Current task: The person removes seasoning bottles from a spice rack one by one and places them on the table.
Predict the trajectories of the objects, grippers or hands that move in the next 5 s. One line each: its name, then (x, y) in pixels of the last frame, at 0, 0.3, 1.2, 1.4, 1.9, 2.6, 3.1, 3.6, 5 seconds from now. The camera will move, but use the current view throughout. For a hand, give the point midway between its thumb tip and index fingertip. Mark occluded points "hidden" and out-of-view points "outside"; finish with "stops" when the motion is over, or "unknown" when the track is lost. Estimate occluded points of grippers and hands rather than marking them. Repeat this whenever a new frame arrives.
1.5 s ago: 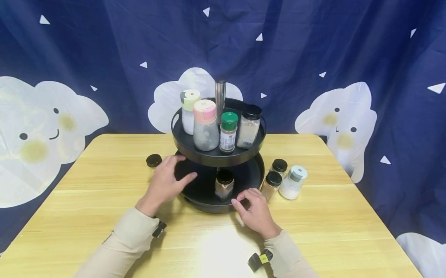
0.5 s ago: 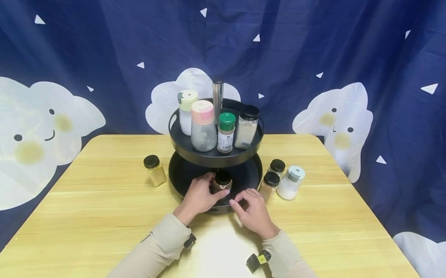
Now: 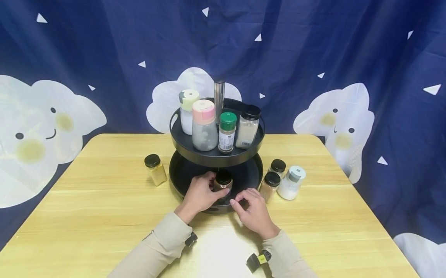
black-lidded jar of brown spice: (222, 185) (223, 185) (222, 184) (221, 184) (219, 183) (209, 181) (203, 179) (196, 177) (180, 169)
left hand: (221, 189) (221, 189) (221, 189) (220, 188) (216, 187) (207, 183) (199, 181) (194, 179) (179, 170)

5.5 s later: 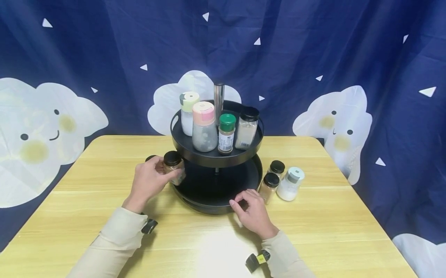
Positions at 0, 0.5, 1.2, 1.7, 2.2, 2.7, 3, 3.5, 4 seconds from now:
black-lidded jar of brown spice: (175, 168) (167, 168) (158, 169) (157, 172) (158, 178) (160, 182) stops
left hand: (173, 169) (164, 168) (155, 170) (153, 172) (154, 178) (155, 182) (156, 184) stops

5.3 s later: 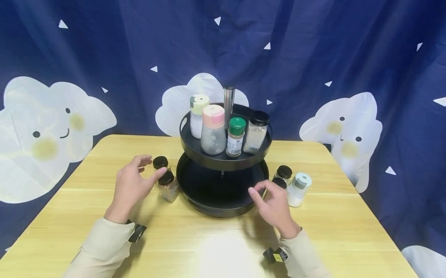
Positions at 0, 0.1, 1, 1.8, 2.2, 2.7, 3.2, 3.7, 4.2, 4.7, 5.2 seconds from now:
black-lidded square jar of pale powder: (256, 133) (256, 133) (256, 133) (255, 134) (255, 132) (257, 129) (261, 126) (264, 123) (268, 120) (274, 118) (279, 119)
left hand: (156, 164) (157, 159) (213, 159) stops
right hand: (251, 192) (254, 185) (259, 125) (256, 128) (256, 127) (257, 124) (261, 120) (265, 118) (269, 114) (275, 112) (280, 112)

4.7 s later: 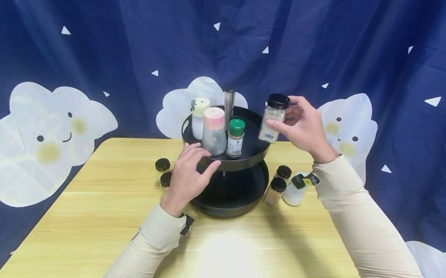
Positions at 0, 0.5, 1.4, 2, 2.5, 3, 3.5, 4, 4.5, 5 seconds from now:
black-lidded square jar of pale powder: (273, 119) (278, 120) (285, 122) (288, 128) (291, 134) (293, 142) (296, 148) (299, 151) (302, 156) (303, 161)
right hand: (274, 113) (280, 114) (287, 116) (290, 120) (294, 127) (295, 136) (299, 142) (303, 144) (305, 148) (307, 153)

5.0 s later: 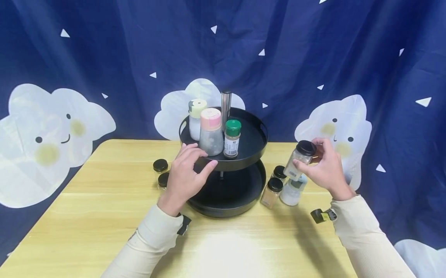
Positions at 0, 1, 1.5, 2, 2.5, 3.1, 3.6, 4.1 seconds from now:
black-lidded square jar of pale powder: (299, 161) (300, 168) (298, 172) (298, 177) (297, 182) (294, 187) (292, 192) (290, 195)
right hand: (302, 153) (303, 160) (301, 164) (300, 169) (300, 174) (297, 181) (294, 187) (292, 190)

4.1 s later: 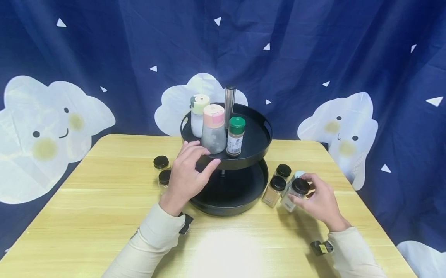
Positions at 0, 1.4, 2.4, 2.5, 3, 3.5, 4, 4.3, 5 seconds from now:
black-lidded square jar of pale powder: (294, 195) (289, 203) (289, 204) (289, 204) (289, 204) (289, 204) (289, 204) hidden hidden
right hand: (295, 190) (289, 197) (296, 193) (299, 190) (265, 169) (217, 164) (227, 162) (242, 162) (250, 161)

